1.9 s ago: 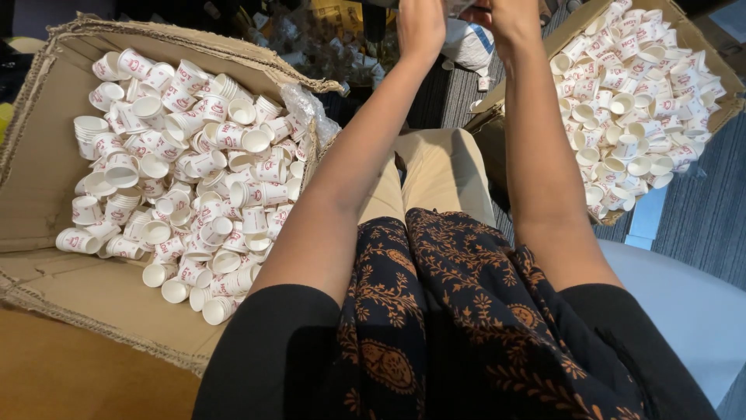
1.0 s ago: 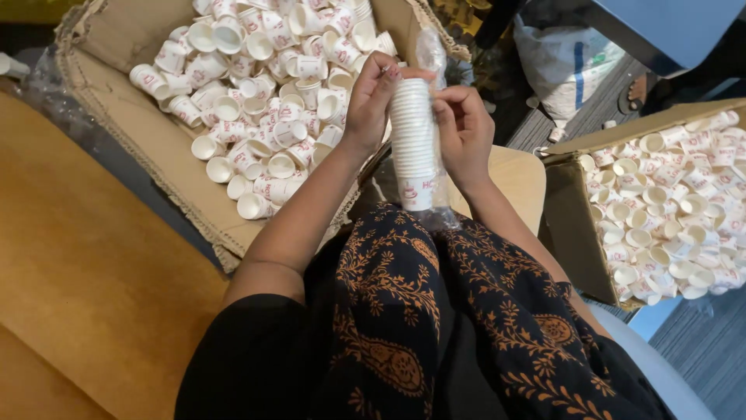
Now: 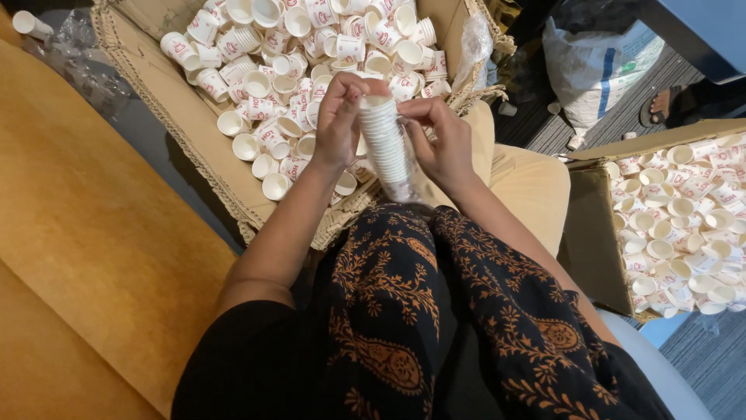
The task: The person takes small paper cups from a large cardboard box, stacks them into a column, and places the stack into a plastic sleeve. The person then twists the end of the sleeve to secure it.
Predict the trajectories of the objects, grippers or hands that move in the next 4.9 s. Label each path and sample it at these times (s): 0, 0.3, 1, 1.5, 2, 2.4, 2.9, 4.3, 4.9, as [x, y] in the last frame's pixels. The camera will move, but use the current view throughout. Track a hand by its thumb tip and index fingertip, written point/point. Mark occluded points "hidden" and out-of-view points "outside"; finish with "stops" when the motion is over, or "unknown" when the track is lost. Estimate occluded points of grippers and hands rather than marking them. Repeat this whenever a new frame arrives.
stack of paper cups in clear plastic sleeve: [387, 147] [388, 153] [391, 159] [398, 161] [403, 168] [410, 173] [424, 179] [425, 189] [422, 191]
left hand: [354, 91]/[362, 91] [363, 121]/[388, 101] [373, 111]/[402, 109] [381, 105]/[413, 118] [393, 120]/[405, 132] [415, 149]/[403, 127] [434, 176]/[434, 142] [419, 157]/[420, 150] [421, 164]/[423, 145]
right hand: [401, 120]/[405, 110] [396, 131]/[406, 119] [414, 147]/[420, 136] [423, 152]/[430, 138] [428, 163]/[437, 151] [430, 167]/[433, 156] [439, 173]/[444, 160] [439, 160]/[447, 141] [443, 148]/[463, 139]

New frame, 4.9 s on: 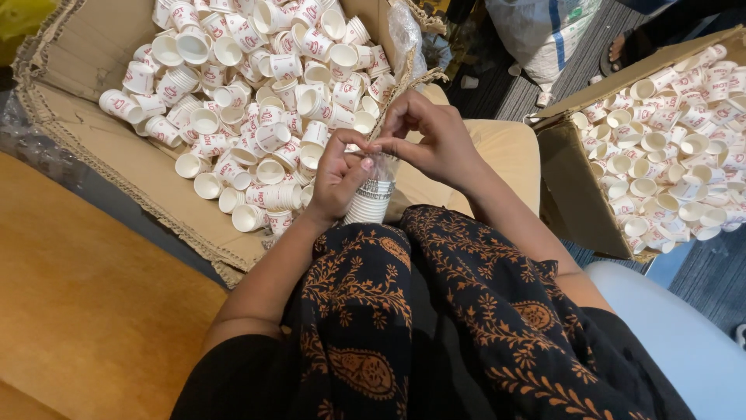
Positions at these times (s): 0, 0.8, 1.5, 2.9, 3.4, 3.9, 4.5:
stack of paper cups in clear plastic sleeve: [372, 191] [362, 184] [371, 194] [368, 118] hidden hidden hidden
left hand: [367, 165]/[364, 146] [357, 156]/[348, 146] [377, 159]/[363, 161] [332, 115]/[353, 113] [328, 126]/[351, 116] [309, 125]/[324, 113] [278, 147]/[228, 110]
right hand: [377, 146]/[394, 132] [364, 159]/[356, 152] [377, 139]/[374, 146] [361, 131]/[365, 85] unknown

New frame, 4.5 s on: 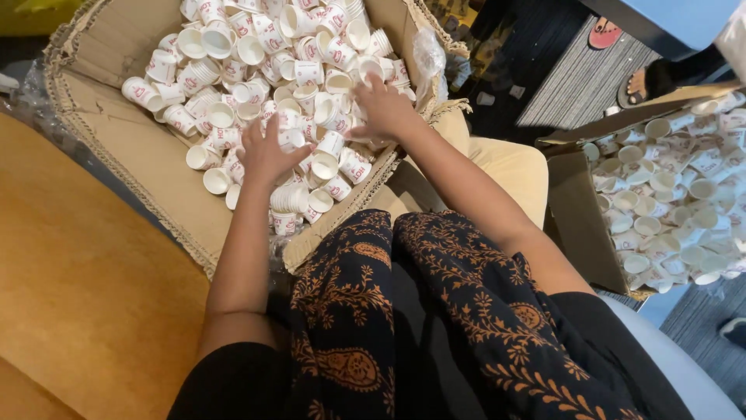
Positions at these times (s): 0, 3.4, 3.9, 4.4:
bunch of clear printed plastic sleeves: hidden outside outside [533, 78]
left hand: [309, 143]/[264, 102] [724, 131]/outside unknown
right hand: [354, 138]/[353, 84] outside outside [541, 64]/[553, 32]

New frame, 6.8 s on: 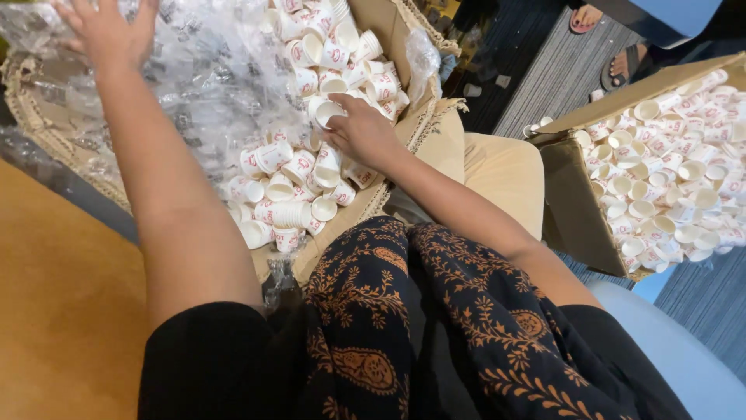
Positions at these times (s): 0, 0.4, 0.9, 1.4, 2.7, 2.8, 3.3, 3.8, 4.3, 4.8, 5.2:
short stack of white paper cups: [329, 113] [328, 105] [321, 140] [306, 148] [310, 144] [313, 147] [315, 144] [324, 151] [314, 149] [321, 139] [308, 144]
right hand: [328, 139]/[332, 130] [327, 133]/[338, 123] [319, 148]/[325, 137] [343, 140]/[345, 132] [359, 139]/[359, 134] [358, 135]/[353, 128] [340, 131]/[335, 104] [332, 148]/[311, 130] [351, 128]/[352, 100] [323, 143]/[314, 107] [349, 182]/[337, 168]

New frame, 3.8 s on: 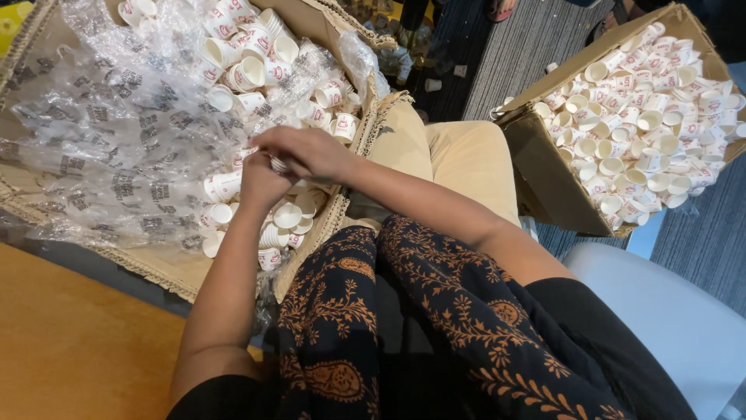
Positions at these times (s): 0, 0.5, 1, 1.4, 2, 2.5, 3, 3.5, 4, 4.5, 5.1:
short stack of white paper cups: [277, 163] [269, 163] [271, 152] [262, 159] [266, 162] [256, 158] [260, 161] [272, 168] [284, 174] [281, 169] [279, 162]
white paper cup with red print: [312, 114] [298, 121] hidden hidden hidden hidden hidden hidden hidden hidden hidden
left hand: [308, 170]/[291, 133] [292, 167]/[272, 147] [298, 162]/[261, 118] [289, 159]/[261, 146] [287, 162]/[270, 135] [283, 164]/[266, 151] [283, 163]/[267, 150] [288, 173]/[270, 147] [299, 178]/[284, 165] [300, 175]/[285, 157] [299, 172]/[277, 142]
right hand: [284, 159]/[257, 145] [301, 135]/[296, 107] [270, 156]/[254, 122] [314, 188]/[301, 177] [286, 142]/[300, 133] [280, 151]/[280, 140] [292, 148]/[290, 135] [277, 181]/[272, 164] [315, 158]/[315, 154] [291, 143]/[295, 122] [280, 151]/[291, 143]

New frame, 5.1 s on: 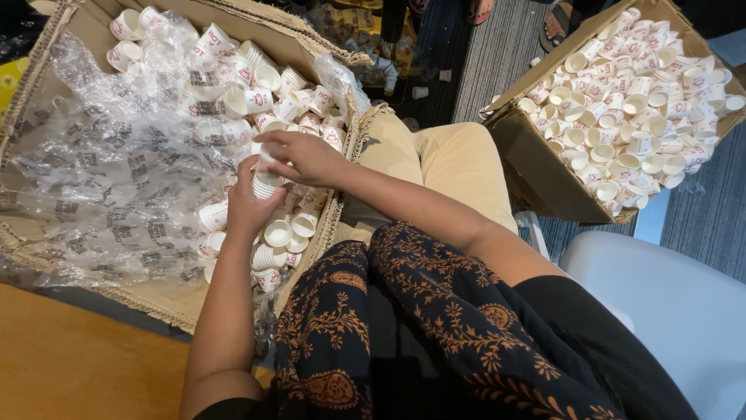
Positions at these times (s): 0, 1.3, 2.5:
short stack of white paper cups: [267, 181] [277, 186] [273, 195]
right hand: [266, 170]/[277, 161] [315, 182]/[314, 177] [274, 191]/[288, 188]

